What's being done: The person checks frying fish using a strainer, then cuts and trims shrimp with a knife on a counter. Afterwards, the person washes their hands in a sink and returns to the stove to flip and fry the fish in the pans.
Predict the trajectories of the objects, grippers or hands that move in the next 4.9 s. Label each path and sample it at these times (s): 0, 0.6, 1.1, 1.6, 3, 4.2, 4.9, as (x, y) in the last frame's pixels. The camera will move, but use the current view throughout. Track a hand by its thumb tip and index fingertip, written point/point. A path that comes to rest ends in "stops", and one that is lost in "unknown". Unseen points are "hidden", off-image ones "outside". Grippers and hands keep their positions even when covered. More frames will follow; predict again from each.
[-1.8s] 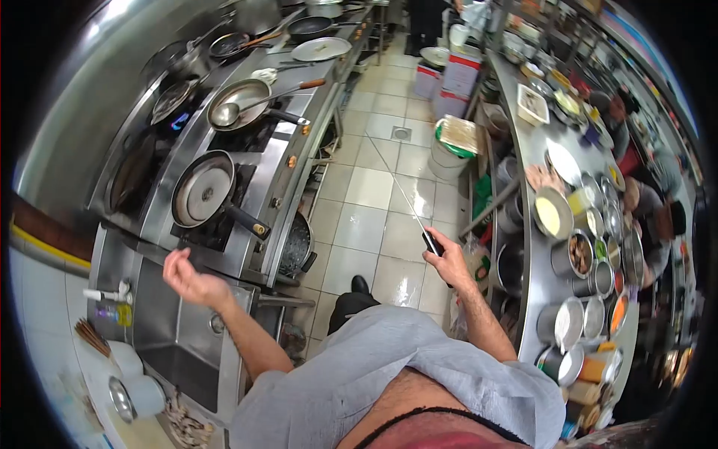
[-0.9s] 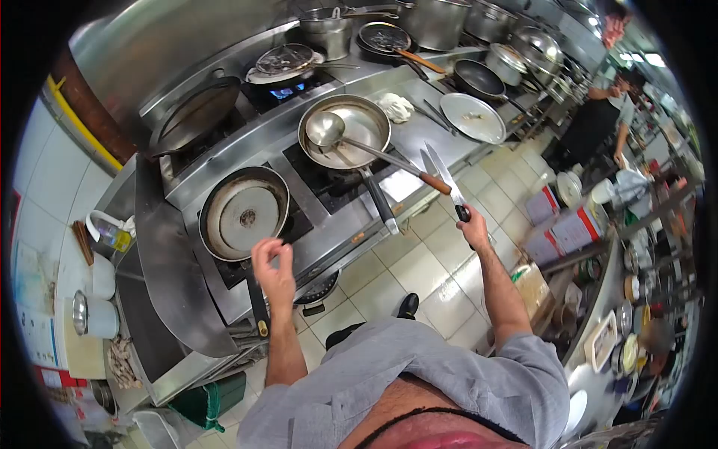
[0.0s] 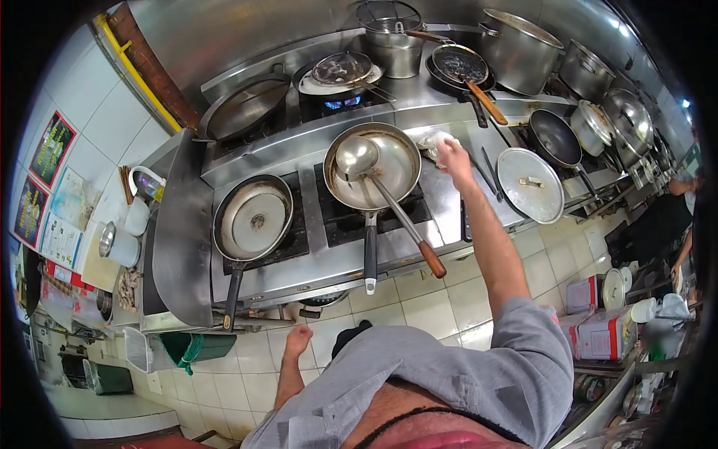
metal-handled mesh strainer: (343, 68) (342, 69) (353, 39) (359, 51) (349, 66) (340, 41) (335, 47)
fried fish: hidden hidden (343, 66) (343, 66) (343, 67) (330, 76) (330, 76)
left hand: (311, 334)/(309, 333) (306, 346)/(306, 345) (341, 372)/(340, 373) (327, 357)/(325, 357) (326, 83)/(335, 78) (266, 183)/(261, 180) (248, 270)/(241, 268)
right hand: (438, 145)/(443, 142) (365, 86)/(369, 91) (393, 76)/(392, 71) (394, 82)/(395, 84) (391, 93)/(394, 91) (387, 78)/(383, 70) (379, 87)/(376, 79)

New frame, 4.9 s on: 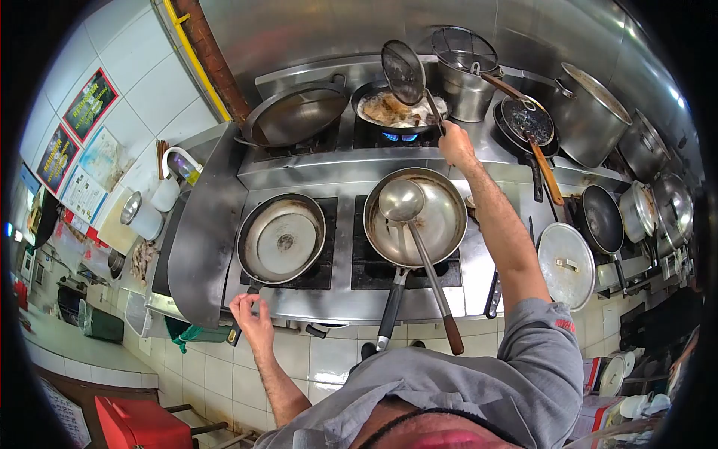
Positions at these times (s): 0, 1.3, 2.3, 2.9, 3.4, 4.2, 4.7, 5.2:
metal-handled mesh strainer: (404, 73) (406, 103) (414, 96) (415, 94) (415, 96) (399, 70) (407, 69) (421, 98)
left hand: (263, 302)/(258, 299) (253, 328)/(247, 326) (350, 141)/(353, 137) (380, 101)/(382, 101) (369, 100)/(378, 93) (342, 140)/(344, 131) (299, 200)/(296, 190) (264, 277)/(258, 270)
right hand: (443, 139)/(442, 127) (453, 137)/(457, 138) (458, 157)/(456, 148) (461, 157)/(459, 149) (459, 160)/(457, 152) (451, 147)/(451, 132) (462, 132)/(457, 121) (467, 132)/(470, 133)

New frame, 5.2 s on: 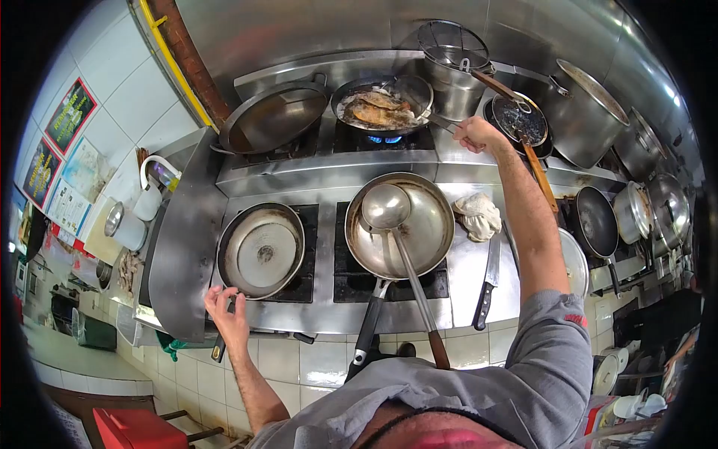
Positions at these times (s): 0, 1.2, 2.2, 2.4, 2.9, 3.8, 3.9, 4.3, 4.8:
metal-handled mesh strainer: (404, 99) (398, 110) (403, 100) (405, 97) (435, 109) (432, 109) (433, 110) (419, 113) (412, 106)
fried fish: (378, 110) (374, 104) (377, 96) (380, 94) (397, 94) (397, 99) (397, 98) (390, 104) (386, 98)
left hand: (241, 297)/(235, 291) (290, 326)/(282, 322) (353, 111)/(360, 96) (361, 109)/(367, 96) (360, 107)/(367, 91) (376, 97)/(375, 70) (375, 102)/(377, 77) (366, 93)/(368, 70) (367, 105)/(371, 73)
right hand: (455, 136)/(458, 136) (425, 144)/(436, 149) (430, 151)/(433, 152) (432, 153)/(435, 152) (432, 152)/(436, 155) (431, 156)/(436, 163) (431, 156)/(434, 161) (426, 159)/(430, 166) (432, 160)/(435, 160)

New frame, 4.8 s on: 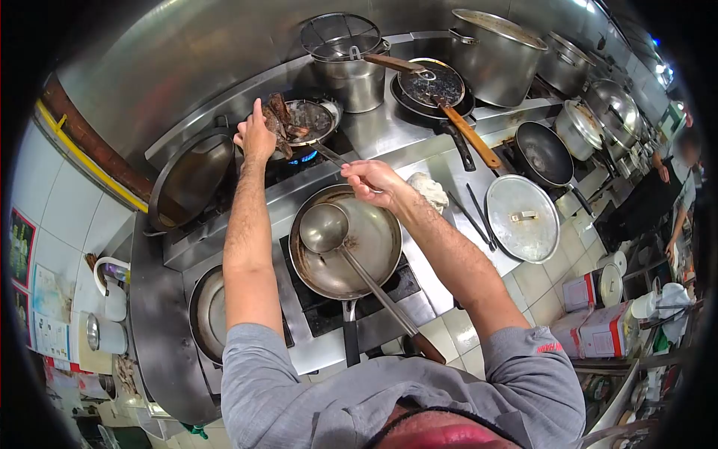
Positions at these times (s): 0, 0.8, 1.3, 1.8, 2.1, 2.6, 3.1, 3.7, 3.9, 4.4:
metal-handled mesh strainer: (305, 123) (306, 121) (304, 122) (304, 129) (332, 135) (447, 110) (437, 85) stops
fried fish: (280, 122) (278, 122) (276, 124) (282, 131) (303, 141) (430, 108) (423, 84) (429, 89) stops
left hand: (267, 135)/(259, 102) (266, 134)/(260, 104) (259, 128)/(253, 103) (214, 207)/(200, 190) (218, 337)/(201, 323) (246, 378)/(232, 367) (315, 437)/(307, 433) (411, 362)/(397, 360) (408, 344)/(397, 341) (407, 326)/(398, 322)
right hand: (345, 170)/(349, 169) (340, 172)/(345, 175) (341, 175)/(344, 179) (344, 178)/(348, 183) (415, 196)/(419, 202) (498, 170)/(504, 175) (466, 122)/(469, 123) (510, 148)/(507, 137) (581, 268)/(582, 262) outside

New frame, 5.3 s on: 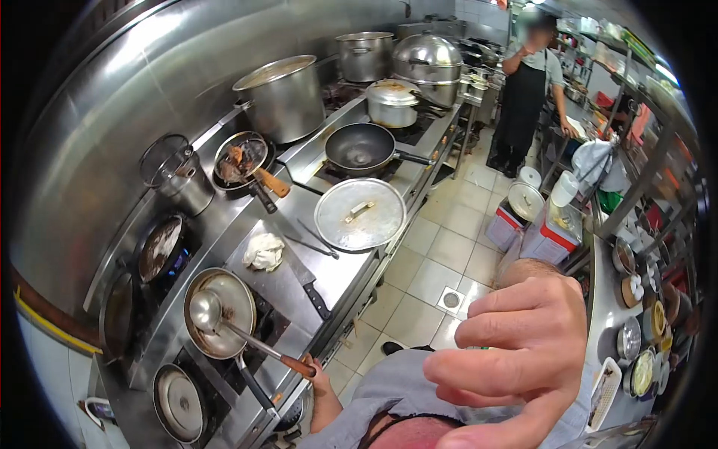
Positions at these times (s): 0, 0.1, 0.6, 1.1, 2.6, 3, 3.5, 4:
left hand: (306, 357)/(303, 357) (305, 356)/(303, 357) (301, 359)/(305, 357) (302, 361)/(303, 360) (351, 405)/(349, 416) (364, 394)/(363, 406) (355, 402)/(354, 413) (368, 444)/outside
right hand: (456, 359)/(417, 446) (453, 360)/(409, 437) (365, 409)/outside (304, 423)/outside (236, 173)/(233, 172) (235, 173)/(232, 173) (220, 177)/(211, 176) (265, 254)/(263, 248)

